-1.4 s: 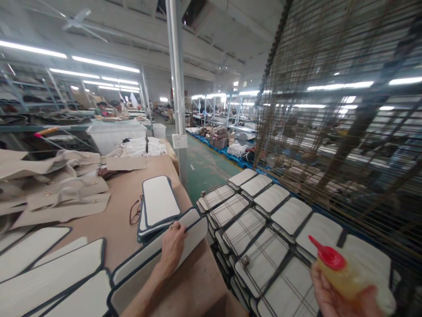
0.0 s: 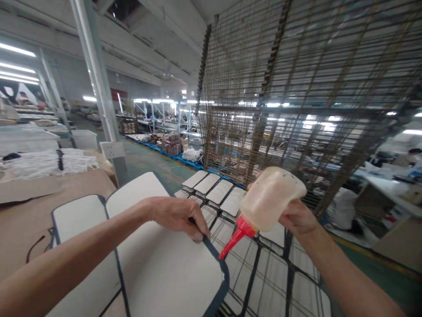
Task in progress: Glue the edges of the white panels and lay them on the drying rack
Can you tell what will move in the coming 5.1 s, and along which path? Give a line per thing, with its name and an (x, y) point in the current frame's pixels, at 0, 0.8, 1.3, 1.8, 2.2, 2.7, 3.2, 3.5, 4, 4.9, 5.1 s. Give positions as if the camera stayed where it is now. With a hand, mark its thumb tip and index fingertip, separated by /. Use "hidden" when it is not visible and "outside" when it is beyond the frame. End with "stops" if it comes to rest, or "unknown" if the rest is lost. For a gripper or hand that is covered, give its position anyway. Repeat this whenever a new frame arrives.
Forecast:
glue squeeze bottle with red nozzle: (268, 201) (261, 203) (268, 203) (271, 211) (269, 219) (267, 225) (264, 227) (268, 225) (266, 217) (245, 215) (241, 215)
long white panel with dark edging: (162, 255) (153, 265) (136, 263) (132, 265) (131, 268) (133, 264) (135, 260) (145, 255) (162, 247) (168, 252) (171, 249)
left hand: (205, 244)/(214, 251) (202, 248)/(211, 252) (192, 229)/(189, 240) (189, 220)/(175, 227) (188, 217)/(178, 226) (186, 215)/(176, 222) (180, 209)/(175, 218) (177, 205)/(174, 211) (178, 204)/(174, 208) (177, 202)/(172, 205) (178, 199)/(173, 201)
right hand: (280, 205)/(262, 181) (269, 205)/(261, 182) (276, 208)/(270, 181) (277, 215)/(274, 190) (275, 226)/(269, 199) (269, 231)/(266, 203) (268, 234)/(266, 204) (268, 230)/(275, 207) (265, 220)/(279, 203) (246, 215)/(252, 200) (242, 215)/(248, 200)

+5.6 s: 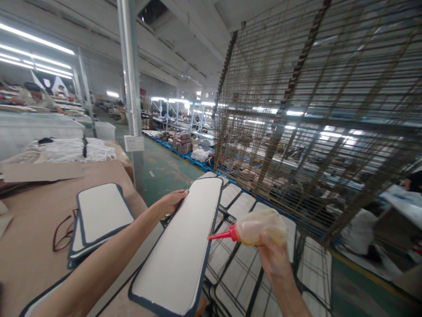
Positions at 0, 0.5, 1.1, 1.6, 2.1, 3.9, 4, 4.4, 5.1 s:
glue squeeze bottle with red nozzle: (258, 229) (258, 235) (256, 239) (261, 241) (266, 248) (227, 227) (231, 224) (238, 220) (265, 239)
long white panel with dark edging: (184, 240) (186, 232) (185, 225) (187, 218) (189, 213) hidden (211, 203) (224, 201) (183, 220)
left hand: (192, 193)/(190, 194) (189, 190)/(189, 189) (185, 187)/(183, 187) unknown
right hand: (262, 229)/(265, 210) (262, 236)/(262, 214) (260, 244)/(258, 220) (262, 243)/(269, 222) (267, 250)/(277, 240) (232, 226)/(229, 222) (237, 223)/(236, 219) (244, 220)/(243, 216) (275, 240)/(269, 232)

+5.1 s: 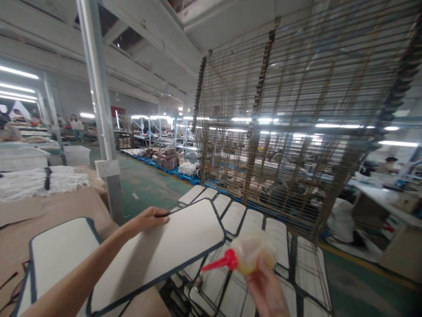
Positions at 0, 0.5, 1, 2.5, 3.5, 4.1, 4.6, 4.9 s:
glue squeeze bottle with red nozzle: (251, 253) (270, 223) (273, 232) (263, 231) (243, 241) (232, 251) (247, 230) (253, 210)
long white panel with dark edging: (165, 248) (153, 256) (150, 258) (169, 258) (169, 259) (172, 247) (170, 244) (170, 249)
left hand: (172, 220)/(174, 223) (166, 223)/(172, 229) (164, 224)/(167, 226) (170, 229)/(173, 234) (171, 225)/(174, 229) (172, 218)/(171, 222) (170, 214)/(169, 217) (170, 215)/(173, 218)
right hand: (260, 252)/(255, 244) (274, 226)/(273, 208) (278, 237)/(274, 212) (265, 230)/(273, 218) (243, 241)/(252, 225) (233, 251)/(242, 232) (244, 233)/(252, 220) (251, 211)/(262, 201)

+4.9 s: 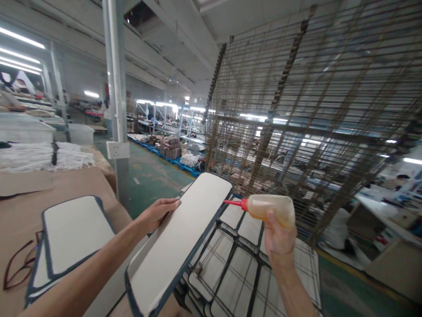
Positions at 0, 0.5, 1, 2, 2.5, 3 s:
glue squeeze bottle with red nozzle: (268, 209) (250, 228) (228, 256) (244, 226) (256, 211) (264, 222)
long white panel with dark edging: (182, 236) (182, 233) (181, 220) (182, 231) (194, 233) (209, 230)
left hand: (184, 204)/(184, 207) (185, 203)/(182, 205) (179, 198)/(176, 200) (184, 203)/(181, 204) (195, 211)/(199, 210) (208, 215)/(213, 208)
right hand: (268, 209)/(278, 201) (253, 227)/(257, 215) (230, 261)/(236, 238) (245, 227)/(250, 215) (258, 210)/(264, 206) (270, 219)/(278, 212)

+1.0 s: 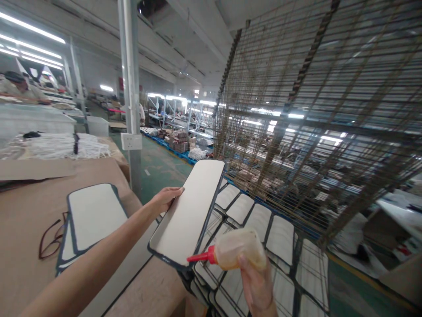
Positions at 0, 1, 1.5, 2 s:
glue squeeze bottle with red nozzle: (237, 250) (255, 222) (267, 208) (276, 220)
long white panel with dark edging: (190, 211) (191, 222) (203, 224) (218, 223)
left hand: (189, 191)/(186, 192) (194, 195)/(190, 196) (205, 204)/(209, 203) (218, 208)/(223, 202)
right hand: (239, 256)/(245, 233) (256, 223)/(261, 212) (270, 207)/(276, 203) (283, 217)/(292, 211)

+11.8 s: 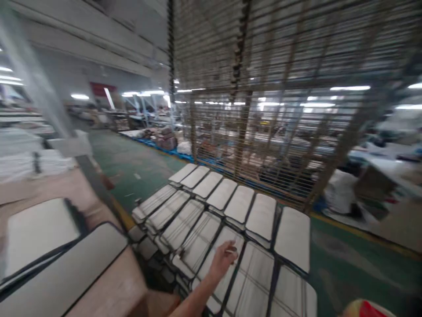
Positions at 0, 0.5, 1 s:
long white panel with dark edging: (69, 273) outside (23, 312)
left hand: (238, 255)/(236, 246) (56, 273)/(65, 253) (86, 253)/(99, 237)

